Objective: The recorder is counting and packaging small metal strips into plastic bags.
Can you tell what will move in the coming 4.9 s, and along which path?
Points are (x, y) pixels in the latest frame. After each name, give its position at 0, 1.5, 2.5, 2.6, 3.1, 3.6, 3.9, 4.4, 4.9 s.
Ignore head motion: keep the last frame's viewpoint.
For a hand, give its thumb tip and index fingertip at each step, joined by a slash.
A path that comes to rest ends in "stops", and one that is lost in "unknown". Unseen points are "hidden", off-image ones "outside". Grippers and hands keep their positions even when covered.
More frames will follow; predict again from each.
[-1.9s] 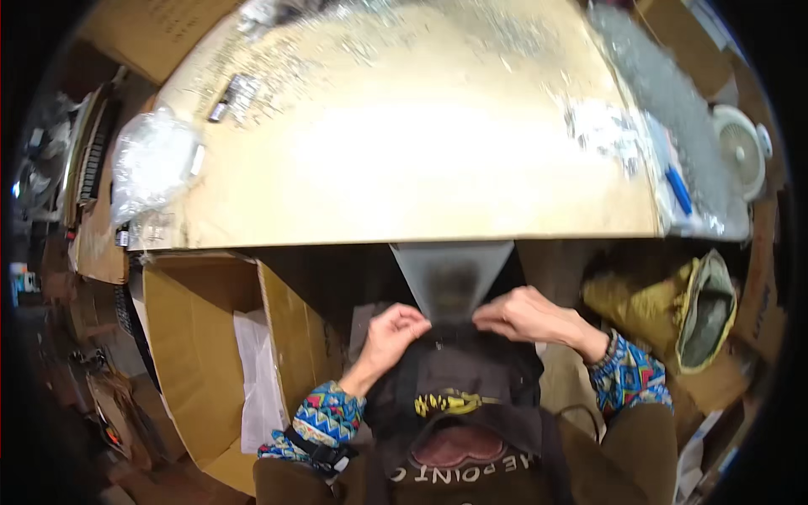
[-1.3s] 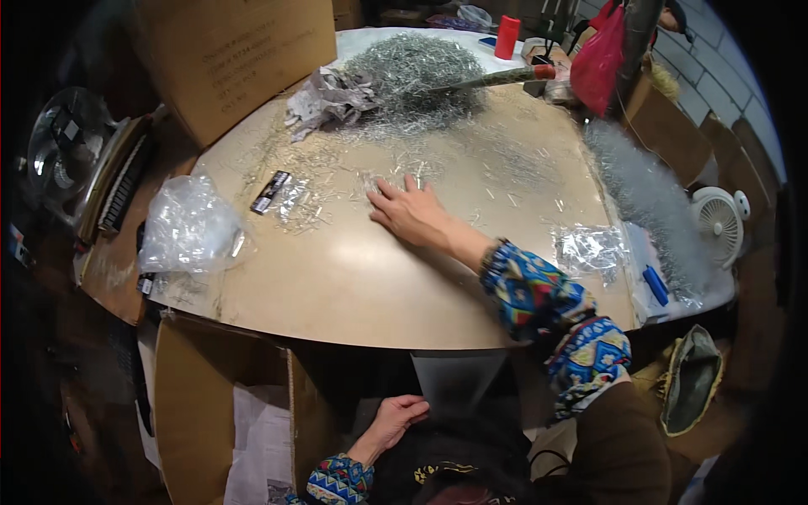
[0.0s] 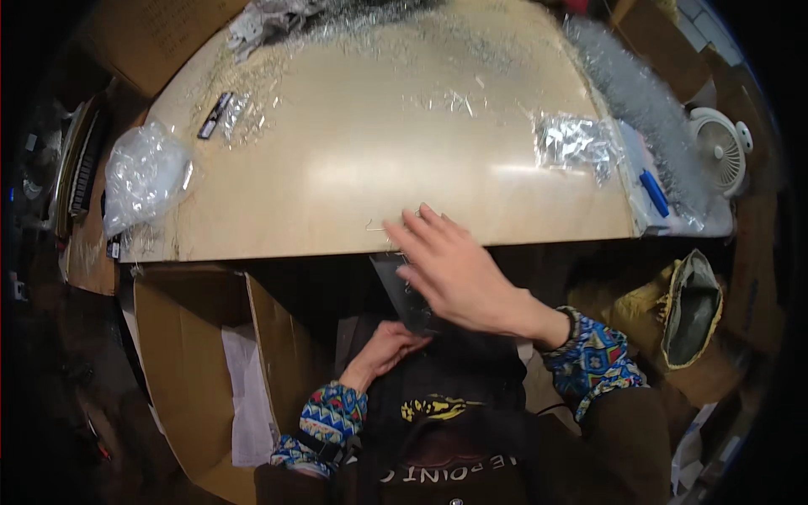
small clear plastic bag: (432, 341) (416, 321) (571, 135) (565, 132) hidden hidden hidden hidden hidden
small clear plastic bag: hidden hidden hidden hidden (306, 220) (351, 259) (375, 316) (424, 348) (416, 348)
left hand: (418, 338)/(426, 332) (433, 341)/(444, 313) (354, 163)/(340, 147) (246, 160)/(244, 171) (323, 250)/(314, 220) (350, 265)/(352, 253) (360, 289)/(363, 283) (401, 343)/(398, 339) (395, 325)/(391, 313)
right hand: (406, 271)/(397, 228) (431, 327)/(426, 288) (602, 114)/(609, 99) (591, 121)/(597, 105) (377, 253)/(359, 227) (372, 287)/(352, 236) (400, 311)/(393, 295) (455, 340)/(453, 335) (434, 222)/(431, 205)

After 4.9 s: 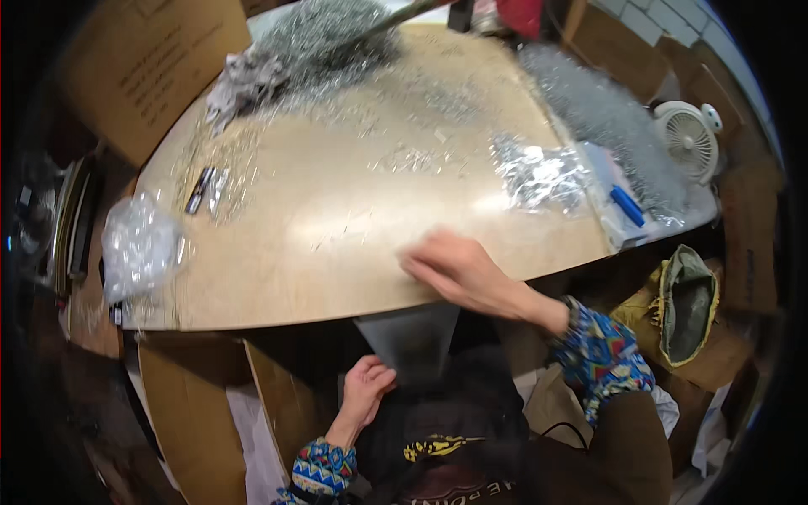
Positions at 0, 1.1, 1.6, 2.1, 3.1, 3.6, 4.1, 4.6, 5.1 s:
small clear plastic bag: (414, 391) (421, 384) (420, 373) (424, 382) (518, 172) (518, 162) hidden hidden hidden
small clear plastic bag: hidden hidden hidden hidden hidden (182, 253) (301, 313) (342, 320) (402, 358)
bunch of small metal strips: (410, 162) (374, 222) (415, 367) (422, 382) (520, 172) hidden hidden hidden hidden
left hand: (391, 372)/(387, 362) (417, 382)/(425, 365) (425, 389)/(428, 367) (426, 394)/(434, 369) (397, 316)/(400, 276) (192, 254)/(183, 255) (324, 325)/(317, 301) (341, 305)/(319, 276) (384, 341)/(381, 327)
right hand: (412, 276)/(409, 260) (369, 269)/(370, 229) (417, 352)/(410, 338) (441, 373)/(432, 360) (519, 156)/(520, 158) (522, 169)/(521, 152) (329, 320)/(306, 292) (359, 306)/(349, 316) (410, 340)/(411, 340)

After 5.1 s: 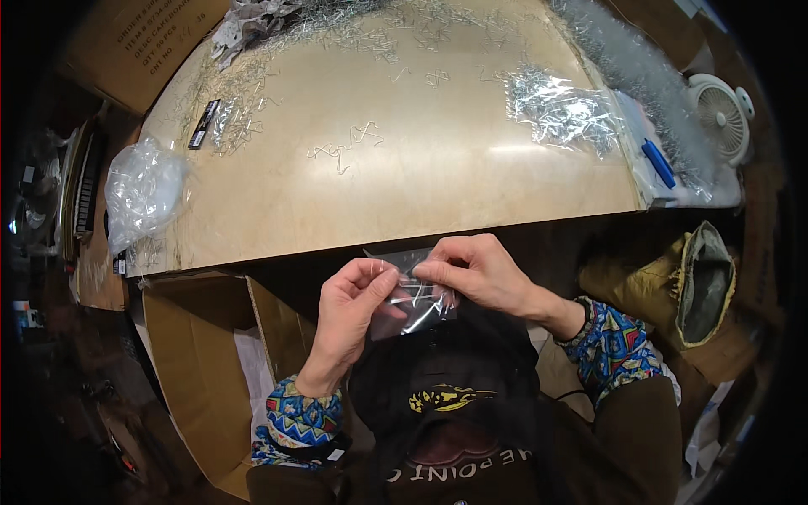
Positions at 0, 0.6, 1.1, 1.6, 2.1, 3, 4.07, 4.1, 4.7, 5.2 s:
small clear plastic bag: (412, 299) (407, 326) (432, 339) (434, 330) (428, 330) (435, 333) (426, 327) (427, 327) (426, 337) (409, 305)
bunch of small metal strips: hidden hidden hidden (415, 71) (398, 48) (399, 218) (423, 321) (423, 322) (424, 337) (408, 305)
left hand: (393, 278)/(391, 264) (386, 289)/(388, 284) (411, 336)/(407, 330) (407, 317)/(399, 308) (402, 309)/(396, 300) (425, 328)/(432, 324) (428, 334)/(435, 321) (429, 334)/(436, 319) (437, 349)/(449, 326) (410, 321)/(419, 286)
right hand: (422, 279)/(423, 280) (425, 296)/(417, 284) (461, 330)/(460, 323) (458, 311)/(451, 300) (368, 76)/(373, 56) (383, 230)/(369, 205) (444, 309)/(427, 296) (444, 321)/(430, 308) (442, 344)/(426, 323) (436, 331)/(432, 262)

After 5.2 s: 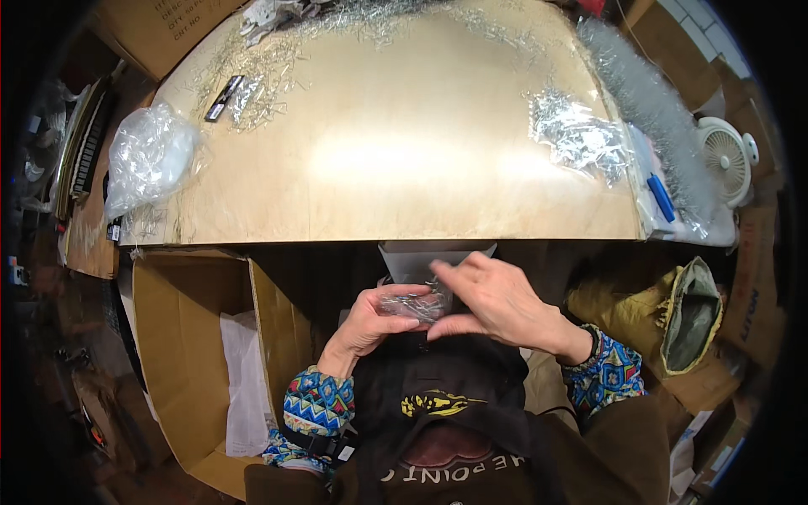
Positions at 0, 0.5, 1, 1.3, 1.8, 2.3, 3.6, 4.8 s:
small clear plastic bag: (414, 306) (413, 288) (495, 173) (558, 125) hidden hidden hidden hidden
small clear plastic bag: hidden hidden hidden hidden (253, 163) (370, 219) (439, 357) (433, 332)
bunch of small metal strips: (417, 306) (412, 289) (497, 172) hidden hidden hidden hidden hidden
left hand: (414, 322)/(425, 288) (431, 304)/(440, 277) (384, 229)/(394, 210) (355, 186)/(358, 172) (307, 209)/(283, 171) (350, 248)/(350, 223) (425, 347)/(420, 355) (408, 310)/(410, 299)
right hand: (441, 334)/(443, 265) (422, 290)/(421, 248) (513, 153)/(520, 154) (573, 113)/(577, 93) (440, 199)/(429, 181) (387, 247)/(375, 232) (455, 341)/(465, 347) (274, 83)/(273, 58)

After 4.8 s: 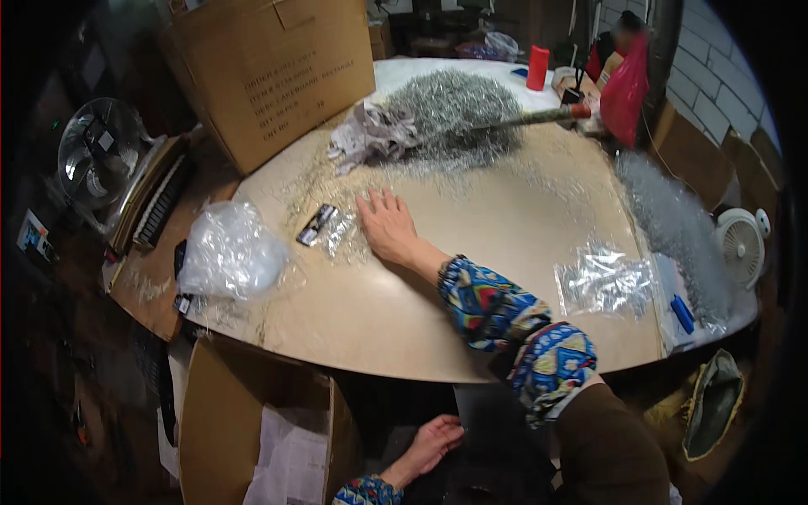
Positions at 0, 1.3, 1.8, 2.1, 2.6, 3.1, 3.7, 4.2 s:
small clear plastic bag: (477, 447) (473, 445) (472, 449) (472, 455) (475, 454) (467, 446) (473, 451) (482, 413)
bunch of small metal strips: (366, 215) hidden (501, 302) (501, 302) (482, 350) (467, 441) (471, 454) (474, 419)
left hand: (457, 429)/(460, 420) (452, 424)/(455, 417) (451, 425)/(456, 419) (449, 426)/(460, 421) (467, 449)/(474, 444) (471, 452)/(478, 435) (470, 458)/(482, 439) (456, 455)/(467, 438)
right hand: (362, 220)/(362, 195) (446, 224)/(449, 201) (523, 214)/(524, 208) (520, 236)/(514, 226) (465, 352)/(466, 324) (486, 432)/(482, 425) (503, 434)/(498, 423) (488, 413)/(494, 410)

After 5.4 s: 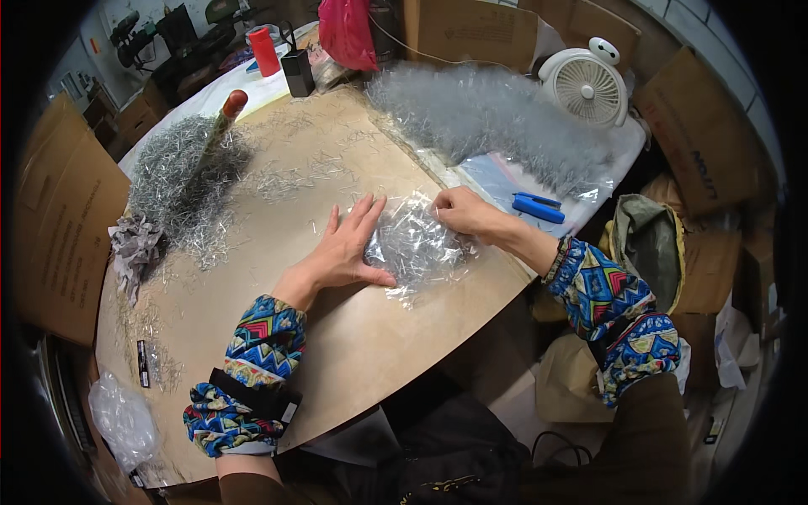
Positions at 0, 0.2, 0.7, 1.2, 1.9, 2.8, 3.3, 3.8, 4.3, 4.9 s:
stack of filled clear bags: (418, 242) (416, 244) (376, 251) (381, 247) (464, 151) (460, 144) hidden hidden hidden hidden
blue stapler: (538, 207) (538, 207) (538, 207) (538, 207) (538, 207) (538, 207) (536, 211) (537, 208) (530, 221) (537, 247)
left hand: (393, 287)/(380, 200) (402, 284)/(385, 191) (375, 286)/(352, 201) (378, 277)/(365, 201) (456, 189)/(425, 127) (466, 174)/(421, 120) (455, 179)/(425, 140) (471, 180)/(476, 154) (467, 167)/(460, 143) (471, 172)/(450, 130)
right hand: (434, 215)/(437, 218) (417, 209)/(421, 211) (411, 257)/(379, 219) (417, 257)/(383, 208) (499, 154)/(464, 116) (477, 161)/(478, 155) (523, 205)/(528, 200) (484, 154)/(486, 157) (535, 235)/(530, 210) (544, 261)/(533, 237)

